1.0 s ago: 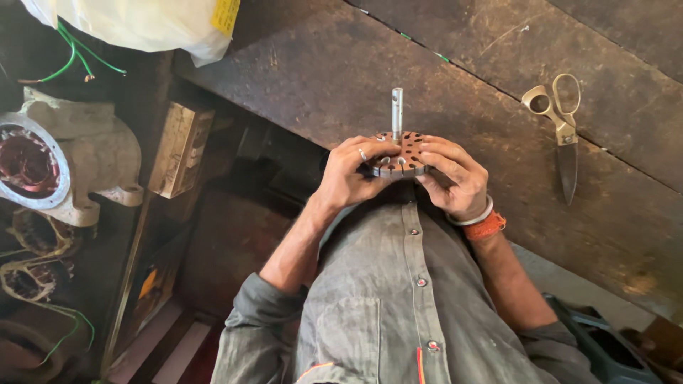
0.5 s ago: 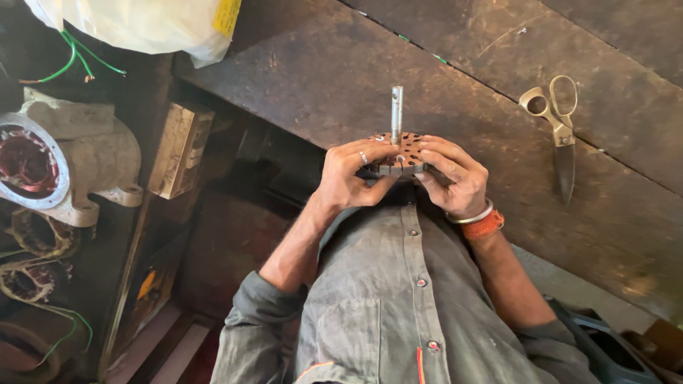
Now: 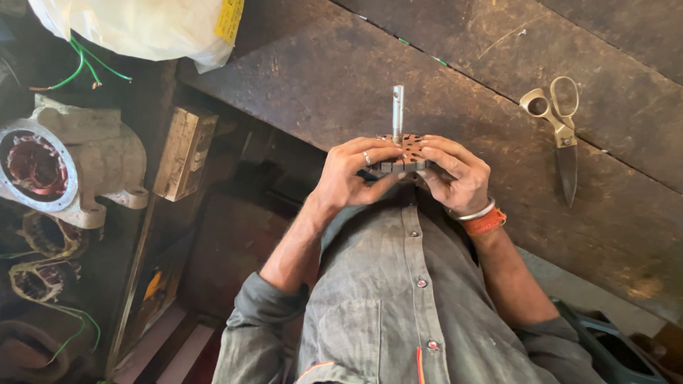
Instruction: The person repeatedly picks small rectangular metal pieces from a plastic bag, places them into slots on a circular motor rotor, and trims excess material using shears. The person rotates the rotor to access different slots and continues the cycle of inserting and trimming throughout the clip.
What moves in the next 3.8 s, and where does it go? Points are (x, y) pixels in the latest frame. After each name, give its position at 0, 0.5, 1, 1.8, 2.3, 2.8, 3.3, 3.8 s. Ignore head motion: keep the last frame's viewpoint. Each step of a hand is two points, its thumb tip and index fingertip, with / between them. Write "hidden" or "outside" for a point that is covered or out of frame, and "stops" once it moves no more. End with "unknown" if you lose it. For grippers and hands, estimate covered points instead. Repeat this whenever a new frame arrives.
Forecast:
slotted metal rotor with shaft: (397, 155) (390, 125) (383, 113) stops
brass-handled shears: (563, 132) (563, 132) (563, 132) (563, 132) (563, 132) (561, 130) (540, 124) (507, 129)
small pale rectangular piece: hidden hidden hidden hidden hidden (383, 36) (462, 104) (459, 107)
left hand: (395, 175)/(398, 152) (389, 145)/(386, 110) unknown
right hand: (418, 166)/(426, 147) (413, 123)/(418, 103) (420, 114)/(423, 91) (522, 138)/(524, 133) (519, 137)/(525, 130) (541, 134)/(573, 125) (528, 121)/(519, 126) (478, 124)/(487, 118)

